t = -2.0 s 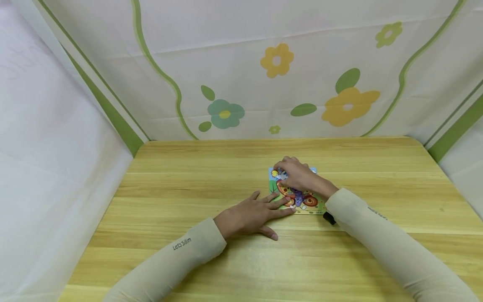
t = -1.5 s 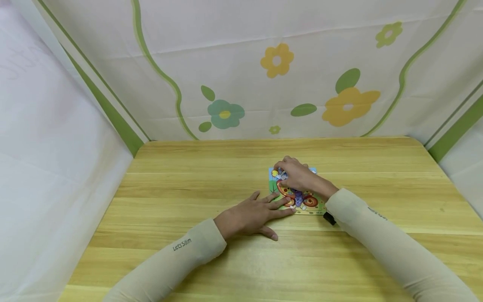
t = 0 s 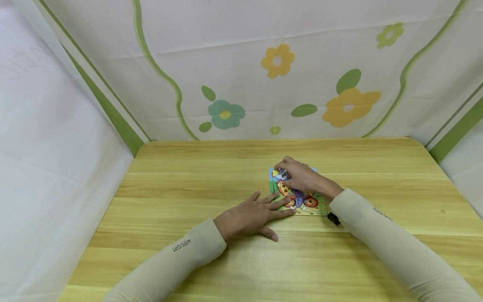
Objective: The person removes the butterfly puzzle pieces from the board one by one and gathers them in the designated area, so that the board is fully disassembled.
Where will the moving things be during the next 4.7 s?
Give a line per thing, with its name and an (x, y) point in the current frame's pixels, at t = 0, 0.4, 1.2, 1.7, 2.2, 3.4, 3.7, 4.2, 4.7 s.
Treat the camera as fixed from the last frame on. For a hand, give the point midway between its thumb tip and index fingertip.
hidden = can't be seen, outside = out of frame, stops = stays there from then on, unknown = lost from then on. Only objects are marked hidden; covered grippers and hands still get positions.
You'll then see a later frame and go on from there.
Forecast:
sun and wing puzzle piece: (281, 176) (282, 177) (283, 173) (301, 169) (322, 165) (330, 164) stops
right hand: (278, 176) (279, 177) (280, 175) (301, 169) (324, 165) (330, 164) stops

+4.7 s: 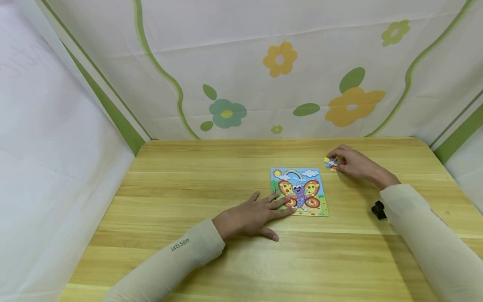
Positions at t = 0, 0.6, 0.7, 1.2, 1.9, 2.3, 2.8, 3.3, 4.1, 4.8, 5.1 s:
right hand: (333, 163) (319, 162) (315, 163) (304, 166) (294, 175) (292, 177) stops

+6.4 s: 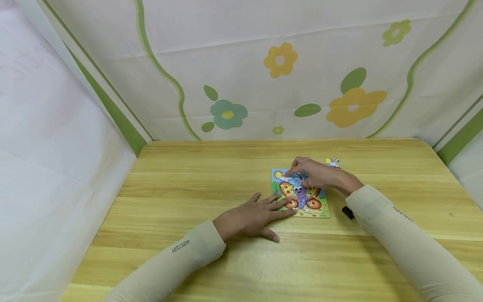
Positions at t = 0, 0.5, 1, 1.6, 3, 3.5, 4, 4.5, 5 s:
blue rainbow puzzle piece: (296, 178) (296, 178) (297, 176) (314, 171) (357, 163) stops
right hand: (293, 182) (293, 182) (295, 181) (312, 173) (358, 165) stops

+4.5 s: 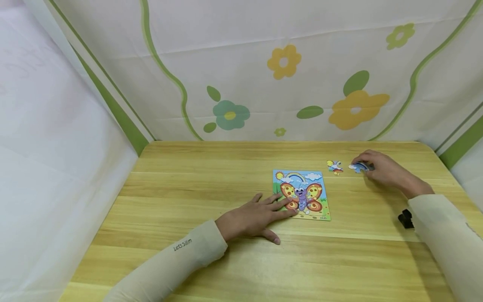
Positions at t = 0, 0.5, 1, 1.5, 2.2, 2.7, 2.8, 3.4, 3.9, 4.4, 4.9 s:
right hand: (362, 168) (361, 167) (360, 168) (359, 167) (329, 169) (316, 177) (314, 179) (312, 184) stops

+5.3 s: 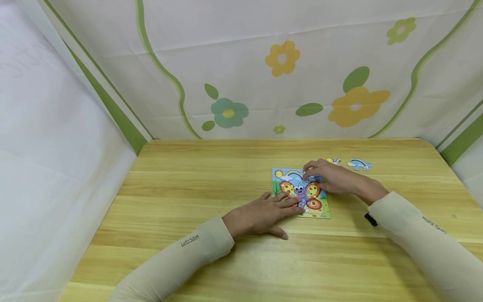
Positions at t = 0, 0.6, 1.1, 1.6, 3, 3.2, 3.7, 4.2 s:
cloud and wing puzzle piece: (312, 178) (313, 178) (312, 179) (312, 179) (350, 169) (361, 167) (380, 164) (386, 166)
right hand: (311, 185) (310, 185) (311, 185) (312, 186) (350, 173) (361, 170) (379, 168) (386, 168)

